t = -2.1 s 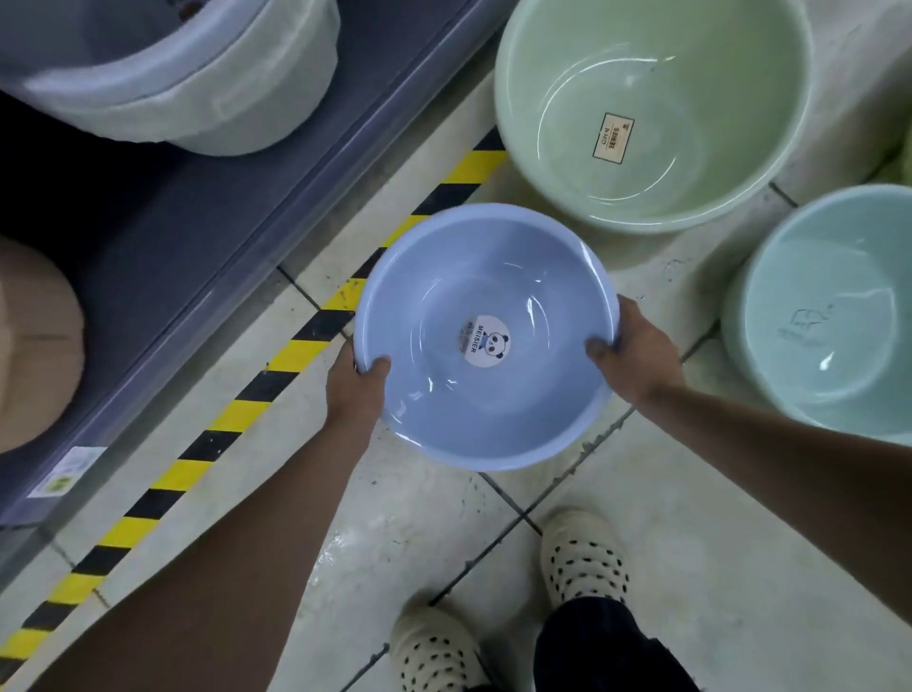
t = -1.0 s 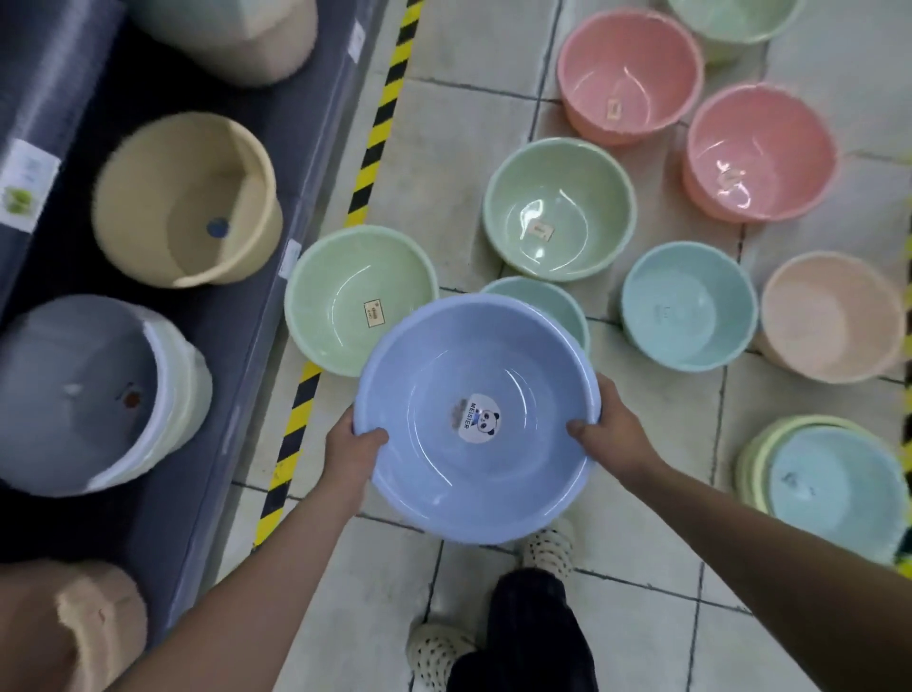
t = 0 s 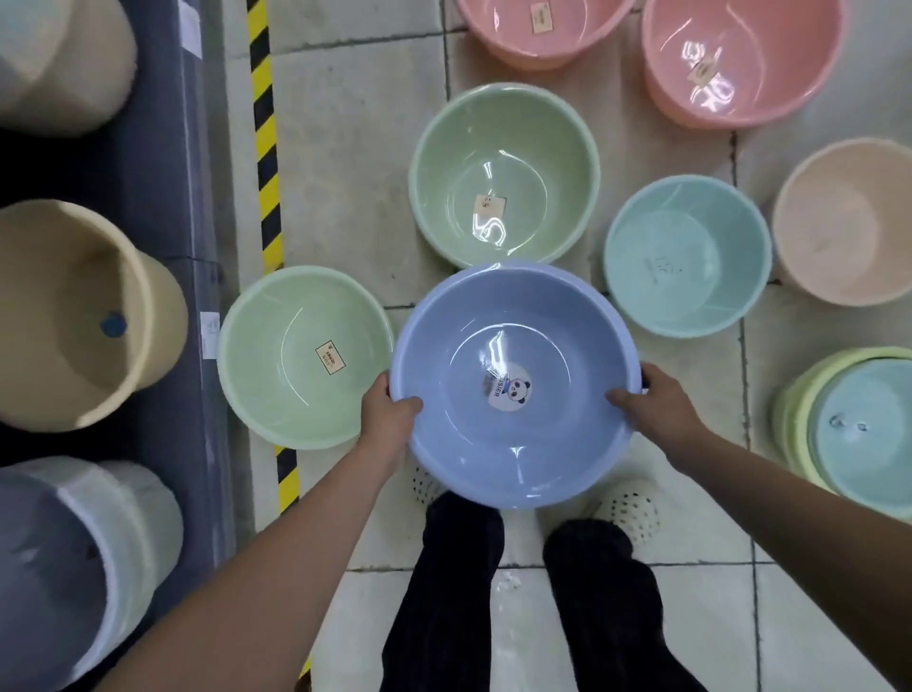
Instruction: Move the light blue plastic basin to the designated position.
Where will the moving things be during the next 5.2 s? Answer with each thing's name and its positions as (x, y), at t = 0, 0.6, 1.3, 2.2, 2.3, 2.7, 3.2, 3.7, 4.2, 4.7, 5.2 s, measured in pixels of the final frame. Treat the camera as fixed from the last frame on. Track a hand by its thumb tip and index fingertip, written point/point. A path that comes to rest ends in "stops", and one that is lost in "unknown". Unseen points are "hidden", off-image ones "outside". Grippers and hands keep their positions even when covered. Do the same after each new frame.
light blue basin with panda sticker: (514, 384) (514, 369) (533, 384) (793, 263) (792, 250) (727, 238) (695, 271) (689, 273) (833, 215) outside (873, 234)
left hand: (416, 410)/(417, 383) (444, 383)/(447, 365) (465, 384)/(467, 361) (695, 221)/(703, 181) (707, 202)/(709, 167) (671, 199)/(682, 171) (651, 238)/(660, 228) (648, 245)/(661, 225) (789, 154)/(788, 148) (901, 133)/(911, 126) (826, 183)/(833, 177)
right hand: (612, 393)/(617, 371) (588, 385)/(595, 370) (601, 398)/(607, 373) outside outside (812, 276)/(827, 259) (765, 308)/(772, 296) (759, 306)/(775, 285) outside outside outside

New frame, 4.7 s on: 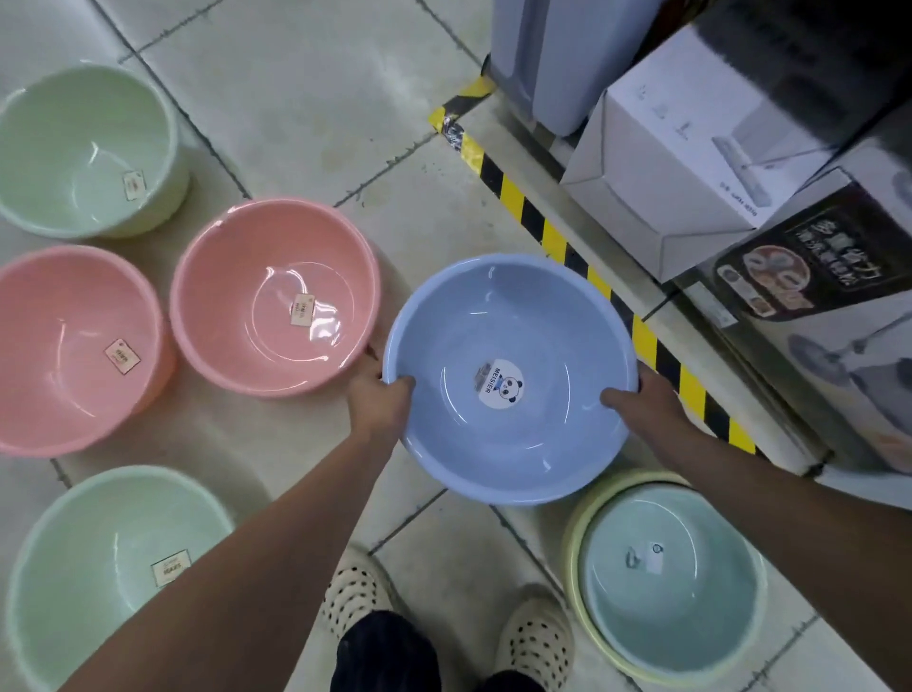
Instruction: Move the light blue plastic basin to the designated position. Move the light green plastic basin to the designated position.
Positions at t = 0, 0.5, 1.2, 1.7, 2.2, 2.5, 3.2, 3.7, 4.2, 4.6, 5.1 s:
left hand: (407, 386)/(412, 372) (431, 391)/(436, 377) (413, 392)/(409, 369) (24, 562)/(45, 531) unknown
right hand: (602, 397)/(603, 370) (582, 414)/(589, 399) (588, 417)/(606, 397) (385, 533)/(415, 473) unknown

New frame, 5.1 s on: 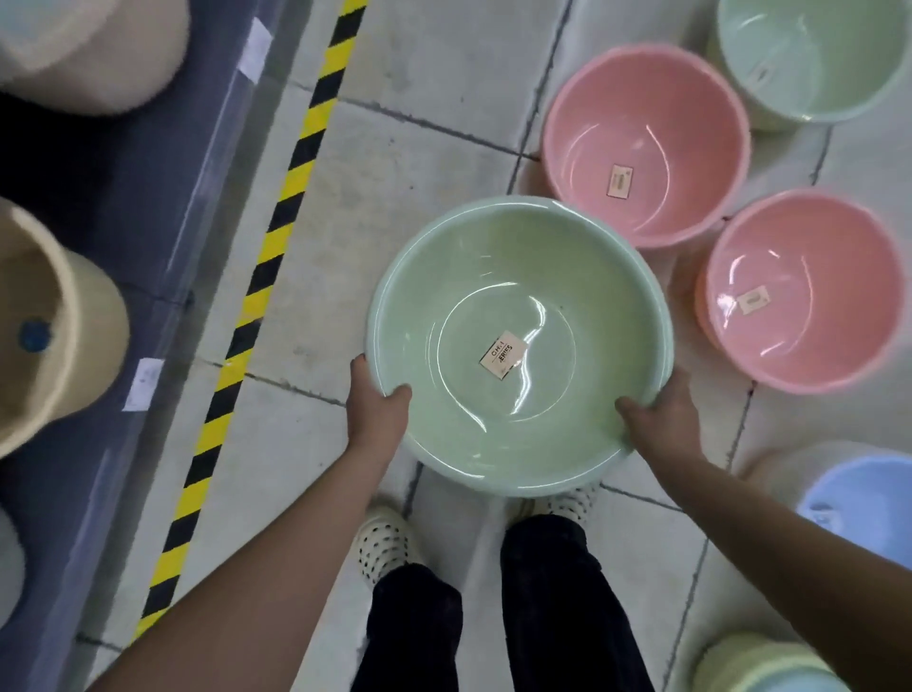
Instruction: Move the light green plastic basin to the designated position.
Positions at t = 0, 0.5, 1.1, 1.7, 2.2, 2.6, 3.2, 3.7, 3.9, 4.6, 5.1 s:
light green plastic basin: (519, 345) (544, 350) (559, 354) (849, 297) outside outside (888, 307) (874, 312) (894, 309) (888, 69) (702, 109)
left hand: (405, 388)/(386, 359) (447, 359)/(433, 321) (469, 371)/(457, 353) (690, 239)/(678, 205) outside (866, 212)/(858, 176) (790, 265)/(797, 243) (775, 276)/(777, 249) (785, 268)/(780, 249) (733, 80)/(722, 37) (594, 123)/(590, 89)
right hand: (628, 401)/(659, 369) (613, 410)/(640, 391) (626, 407)/(647, 396) outside outside outside outside (887, 393)/outside outside outside (780, 163)/(787, 149)

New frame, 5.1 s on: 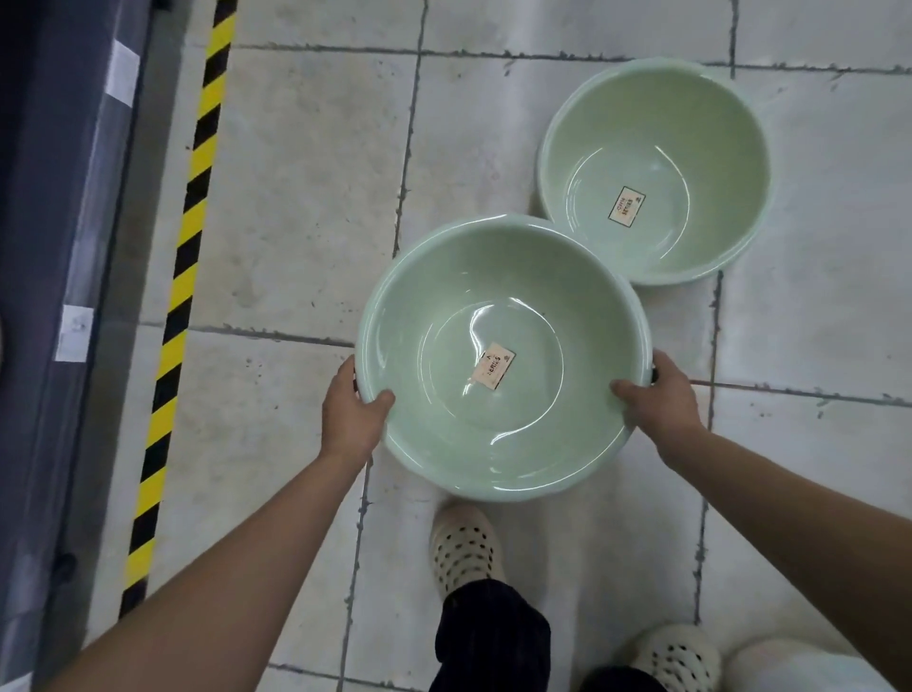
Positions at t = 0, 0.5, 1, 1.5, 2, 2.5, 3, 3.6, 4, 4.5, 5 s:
light green plastic basin: (503, 357) (503, 369) (530, 344) (693, 121) (716, 89) (650, 177) (644, 193) (812, 224) outside (828, 448) (841, 456)
left hand: (387, 393)/(374, 357) (411, 410)/(391, 378) (395, 353)/(382, 316) (478, 7)/outside outside (560, 133)/(546, 116) (556, 153)/(546, 135) (766, 105)/(776, 88) outside (847, 360)/(856, 346) (866, 377)/(886, 354)
right hand: (617, 386)/(628, 357) (601, 397)/(612, 369) (682, 363)/(701, 318) outside outside (761, 211)/(772, 190) (737, 230)/(768, 214) outside outside (867, 580)/(888, 598) (876, 579)/(890, 600)

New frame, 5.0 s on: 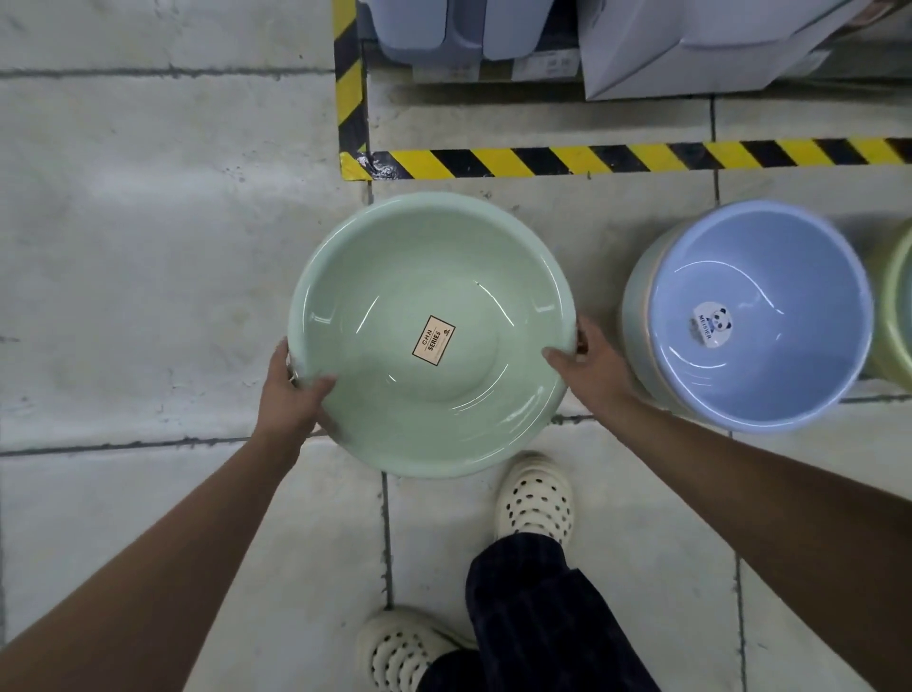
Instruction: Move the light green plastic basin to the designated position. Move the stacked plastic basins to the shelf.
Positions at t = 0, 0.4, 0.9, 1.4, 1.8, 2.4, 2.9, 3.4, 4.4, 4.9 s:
stack of teal and yellow-green basins: (893, 304) (893, 304) (893, 304) (893, 304) (893, 304) (893, 304) (906, 310) outside (768, 301) (738, 316)
left hand: (337, 379)/(310, 344) (472, 410)/(445, 351) unknown
right hand: (545, 352)/(562, 321) (757, 429)/(755, 380) unknown

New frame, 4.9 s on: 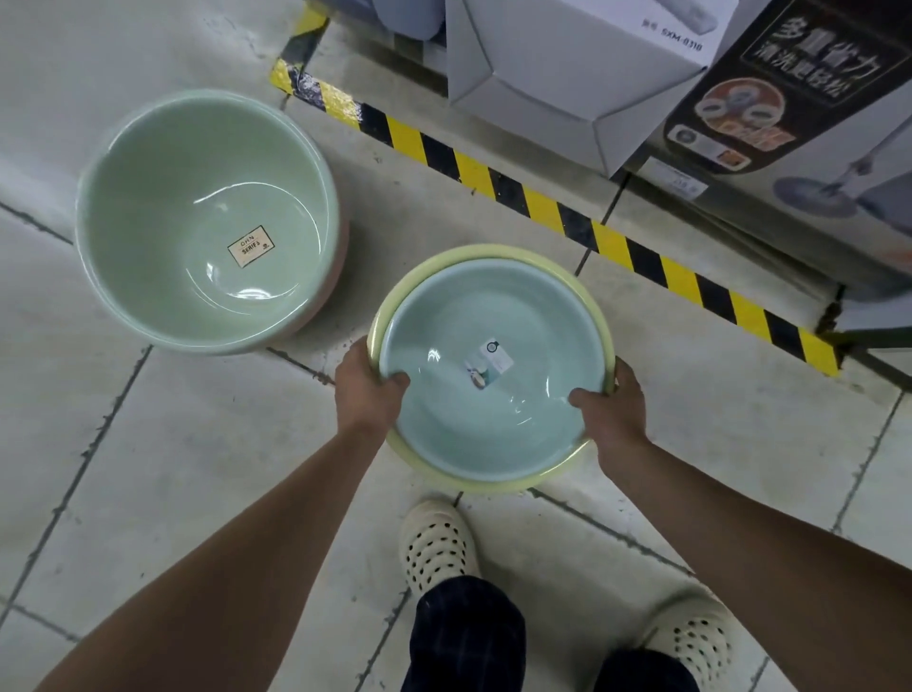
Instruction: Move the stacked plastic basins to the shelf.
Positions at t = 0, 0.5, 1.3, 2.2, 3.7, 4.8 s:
stack of teal and yellow-green basins: (492, 367) (489, 369) (362, 379) outside (156, 193) (181, 204)
left hand: (402, 380)/(387, 349) (415, 375)/(399, 337) (213, 444)/(143, 365) outside (73, 246)/(41, 211) (76, 222)/(81, 225)
right hand: (571, 398)/(590, 364) (564, 392)/(578, 360) (540, 365)/(545, 233) outside (243, 181)/(262, 130) (229, 153)/(282, 132)

